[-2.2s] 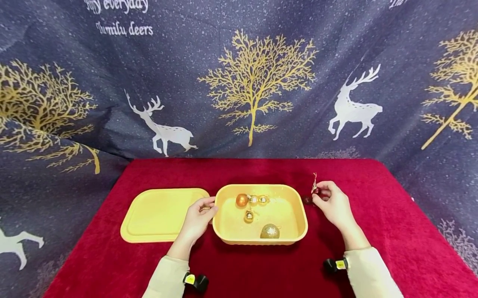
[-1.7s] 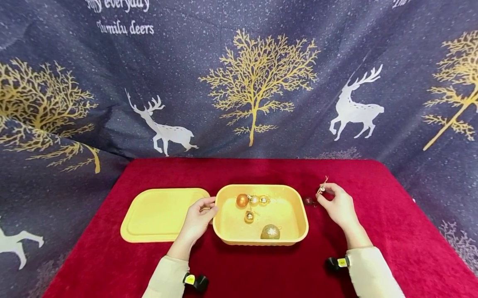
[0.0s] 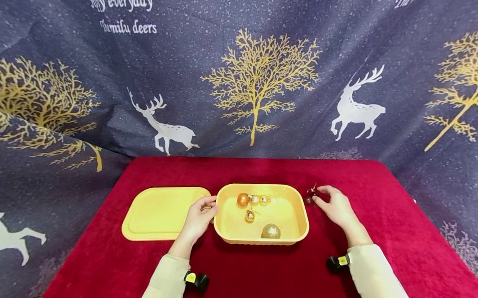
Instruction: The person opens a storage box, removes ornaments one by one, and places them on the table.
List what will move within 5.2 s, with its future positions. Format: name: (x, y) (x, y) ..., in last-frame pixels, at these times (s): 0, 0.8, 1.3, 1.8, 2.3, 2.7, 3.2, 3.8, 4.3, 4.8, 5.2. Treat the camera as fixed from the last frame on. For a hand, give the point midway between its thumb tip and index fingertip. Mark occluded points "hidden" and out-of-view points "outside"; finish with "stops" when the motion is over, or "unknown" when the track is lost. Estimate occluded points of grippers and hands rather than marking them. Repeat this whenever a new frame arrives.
large gold glitter ball ornament: (271, 232) (271, 232) (271, 232) (271, 232) (271, 232) (271, 231) (271, 230) (271, 226) (278, 217) (289, 207) (297, 201)
right hand: (317, 194) (298, 195) (285, 200) (271, 212) (265, 227) (265, 230) (266, 229) (266, 224) (274, 214) (287, 204) (296, 199)

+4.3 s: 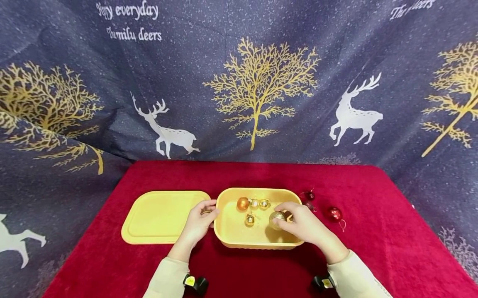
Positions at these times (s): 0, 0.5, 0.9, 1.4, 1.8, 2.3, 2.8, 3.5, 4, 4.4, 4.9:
large gold glitter ball ornament: (278, 220) (289, 210) (297, 205) (304, 202) (309, 202) (311, 206) (311, 213) stops
right hand: (274, 218) (287, 207) (296, 202) (304, 200) (308, 199) (309, 204) (308, 210) (305, 205) (297, 204) (289, 204) (279, 206)

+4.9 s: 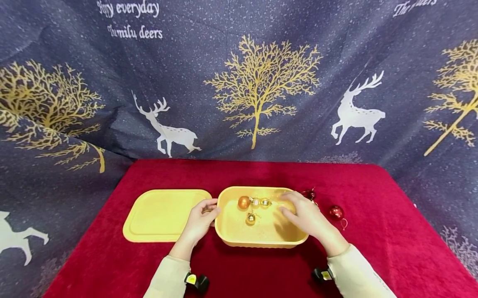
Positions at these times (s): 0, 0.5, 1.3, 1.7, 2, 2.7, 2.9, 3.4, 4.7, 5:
small shiny gold ball ornament: (266, 203) (266, 203) (263, 207) (265, 209) (268, 212) (275, 209) (278, 207) (287, 201) (310, 200) (312, 202)
right hand: (280, 205) (268, 205) (257, 210) (259, 212) (265, 217) (271, 211) (274, 208) (282, 202) (310, 201) (311, 202)

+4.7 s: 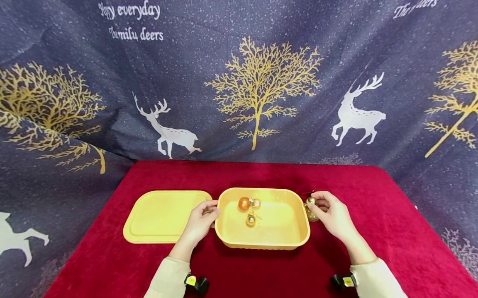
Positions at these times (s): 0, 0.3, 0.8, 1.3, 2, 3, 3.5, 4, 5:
right hand: (310, 202) (311, 203) (312, 207) (308, 211) (307, 207) (290, 200) (275, 203) (260, 208) (251, 214)

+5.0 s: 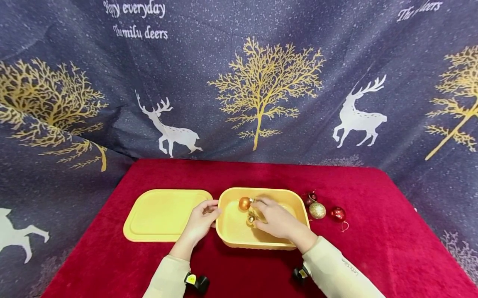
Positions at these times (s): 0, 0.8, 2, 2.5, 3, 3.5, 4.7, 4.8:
small pale gold ball ornament: hidden (261, 207) (273, 218) (281, 215) (289, 209) (300, 205) (330, 203) (329, 204)
right hand: (251, 214) (256, 215) (269, 220) (276, 217) (285, 210) (297, 204) (328, 200) (327, 200)

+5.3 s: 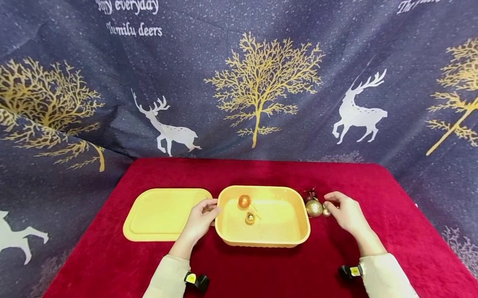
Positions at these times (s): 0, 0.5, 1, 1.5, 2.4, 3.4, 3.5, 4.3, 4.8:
small shiny gold ball ornament: (250, 219) (250, 219) (250, 219) (250, 219) (250, 219) (253, 221) (253, 221) (258, 220) (269, 214)
right hand: (326, 201) (317, 199) (303, 200) (288, 202) (258, 213) (250, 224) (250, 224) (255, 224) (265, 218)

